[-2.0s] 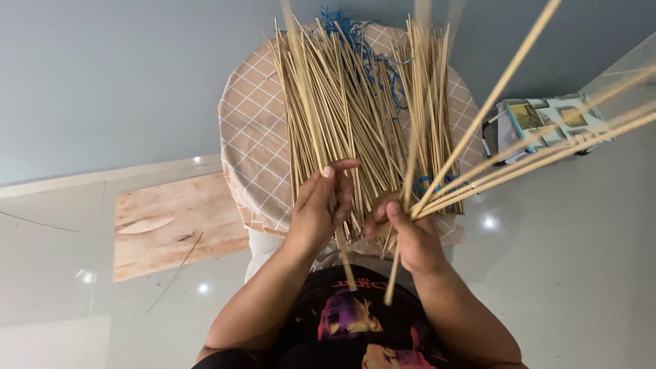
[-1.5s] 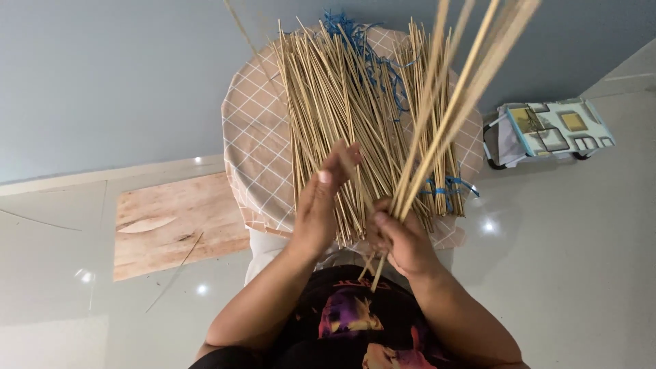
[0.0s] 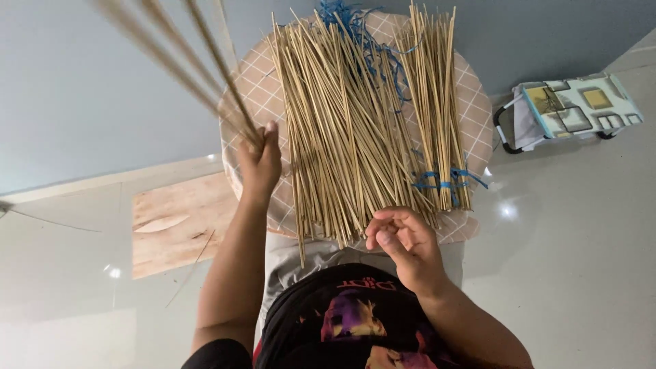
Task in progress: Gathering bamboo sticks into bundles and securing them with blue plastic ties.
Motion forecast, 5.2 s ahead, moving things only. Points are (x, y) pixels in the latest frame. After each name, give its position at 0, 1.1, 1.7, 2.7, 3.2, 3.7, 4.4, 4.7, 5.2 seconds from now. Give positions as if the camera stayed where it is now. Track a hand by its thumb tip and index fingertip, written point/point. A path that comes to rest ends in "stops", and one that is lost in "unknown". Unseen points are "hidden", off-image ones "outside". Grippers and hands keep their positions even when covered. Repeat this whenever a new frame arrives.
bundle of bamboo sticks: (200, 82) (274, 77) (156, 69) (147, 95) (163, 71) (139, 90) (158, 139) (188, 156) (187, 153)
left hand: (268, 119)/(270, 149) (333, 160)/(329, 163) (271, 128)/(270, 155) (259, 134)/(261, 162) (271, 136)/(271, 158) (287, 133)/(312, 155) (252, 148)/(270, 179) (299, 183)/(307, 200) (269, 192)/(294, 205)
right hand: (380, 234)/(375, 215) (361, 175)/(358, 176) (362, 176)/(366, 183) (388, 164)/(392, 163) (391, 151)/(390, 148) (355, 179)/(364, 190) (354, 211)/(357, 194) (345, 215)/(353, 208) (352, 237)/(347, 229)

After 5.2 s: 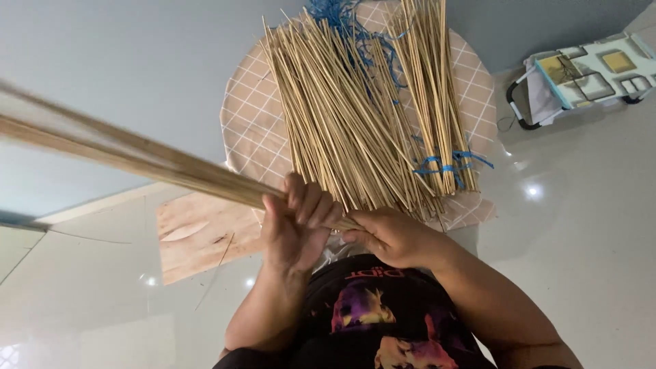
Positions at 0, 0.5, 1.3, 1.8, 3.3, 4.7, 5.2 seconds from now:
bundle of bamboo sticks: (184, 169) (175, 194) (179, 216) (219, 232) (355, 160) (289, 229) (286, 247)
blue plastic tie: hidden hidden hidden hidden (353, 112) (405, 205) (416, 228)
left hand: (265, 199)/(292, 209) (271, 196)/(299, 218) (295, 220)/(308, 251) (365, 223)/(352, 192) (350, 167)/(343, 183) (369, 205)/(386, 179) (378, 230)/(410, 202)
right hand: (353, 236)/(348, 228) (347, 237)/(351, 229) (350, 247)/(354, 260) (371, 215)/(361, 206) (380, 110)/(368, 92) (441, 214)/(420, 205) (422, 204)/(415, 202)

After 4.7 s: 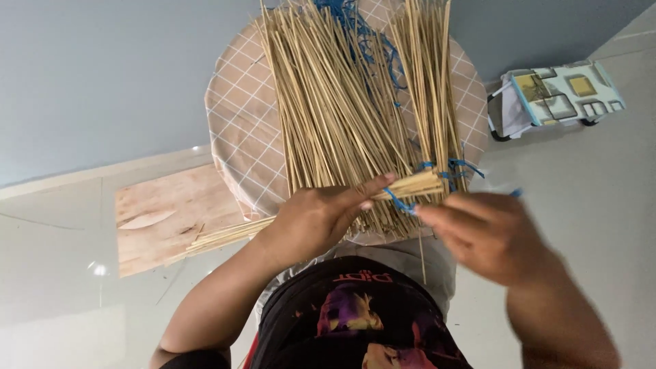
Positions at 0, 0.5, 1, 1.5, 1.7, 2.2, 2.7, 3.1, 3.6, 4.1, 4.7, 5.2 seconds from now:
bundle of bamboo sticks: (282, 221) (278, 240) (279, 232) (288, 251) (286, 241) (259, 227) (383, 107) (374, 106) (350, 145) (351, 146) (346, 153) (347, 156)
blue plastic tie: (402, 204) (413, 228) (396, 207) (393, 227) (384, 205) (398, 207) (437, 203) (421, 199) (386, 188) (388, 194) (392, 198) (391, 203)
left hand: (367, 202)/(386, 176) (374, 228)/(410, 202) (373, 208)/(389, 178) (374, 231)/(389, 202) (369, 211)/(382, 186) (378, 224)/(391, 211) (419, 189)/(421, 187) (414, 201)/(418, 188) (390, 198)/(389, 197) (384, 204)/(384, 198) (390, 206)/(392, 203) (391, 212)/(370, 208)
right hand: (435, 216)/(416, 204) (420, 205)/(414, 202) (419, 211)/(409, 208) (399, 208)/(394, 210) (397, 210)/(385, 214) (403, 210)/(413, 214) (426, 199)/(419, 199) (432, 200)/(419, 189) (416, 212)/(391, 187) (403, 207)/(392, 197) (388, 207)/(386, 197) (391, 203)/(388, 195)

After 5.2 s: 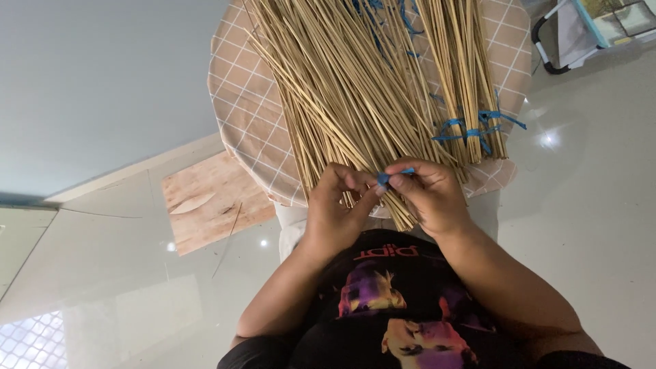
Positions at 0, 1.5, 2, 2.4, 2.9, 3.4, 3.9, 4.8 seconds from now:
bundle of bamboo sticks: (330, 133) (331, 137) (336, 135) (321, 147) (164, 64) (149, 83) (145, 105) (459, 59)
blue plastic tie: (385, 177) (378, 195) (385, 186) (372, 207) (269, 147) (258, 155) (316, 194) (483, 116)
left hand: (383, 187)/(359, 187) (369, 191)/(372, 191) (357, 191)/(359, 191) (340, 160)/(363, 158) (253, 109)/(243, 100) (221, 98)/(244, 128) (255, 122)/(279, 161) (277, 155)/(267, 147)
right hand: (388, 176)/(384, 168) (391, 183)/(377, 185) (411, 173)/(408, 171) (394, 203)/(390, 197) (441, 197)/(432, 194) (427, 208)/(420, 206) (384, 199)/(371, 169) (490, 103)/(487, 90)

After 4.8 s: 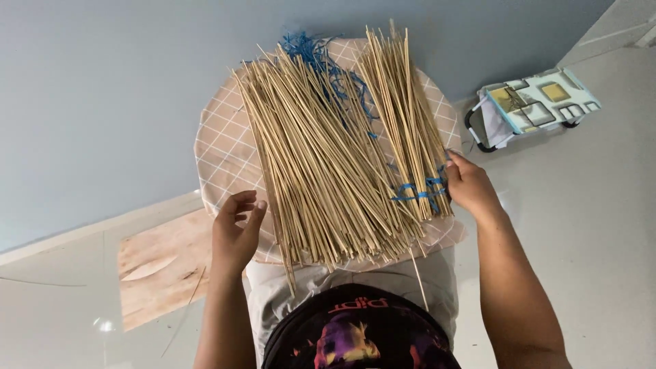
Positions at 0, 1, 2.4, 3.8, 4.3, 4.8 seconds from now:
small bunch of bamboo sticks: hidden (267, 180) (224, 161) (377, 145) (441, 139) (474, 139)
left hand: (265, 203)/(255, 195) (273, 198)/(265, 189) (241, 181)/(254, 187) (327, 248)/(338, 256) (328, 244)/(343, 247) (333, 247)/(330, 226)
right hand: (450, 164)/(446, 154) (472, 183)/(464, 176) (435, 215)/(424, 198) (363, 214)/(351, 213) (376, 202)/(357, 206) (447, 158)/(427, 162)

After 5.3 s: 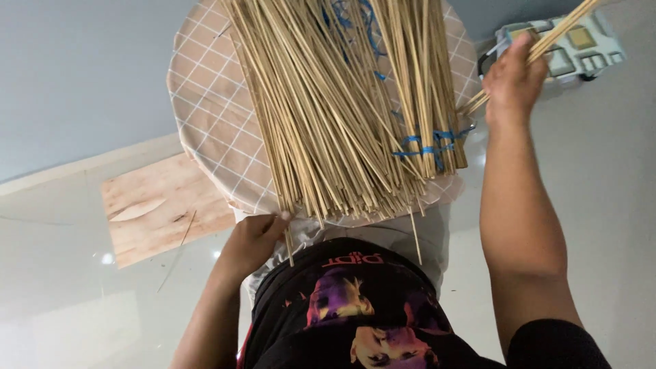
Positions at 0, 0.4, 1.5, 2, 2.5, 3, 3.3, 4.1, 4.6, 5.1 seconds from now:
small bunch of bamboo sticks: (543, 43) (525, 48) (516, 96) (484, 97) (532, 94) (513, 27) (508, 47) (530, 28) (536, 81) (491, 93)
left hand: (285, 218)/(282, 242) (282, 215)/(283, 235) (248, 219)/(260, 218) (320, 179)/(336, 186) (294, 173)/(284, 156) (268, 193)/(253, 219) (260, 152)/(251, 169) (189, 183)/(182, 176) (315, 189)/(326, 181) (331, 181)/(339, 166)
right hand: (527, 37)/(516, 63) (503, 51)/(495, 71) (445, 132)/(421, 113) (392, 146)/(384, 149) (509, 84)/(487, 90) (473, 62)/(471, 86) (481, 59)/(475, 80) (478, 63)/(472, 82) (445, 134)/(438, 130) (421, 149)/(399, 133)

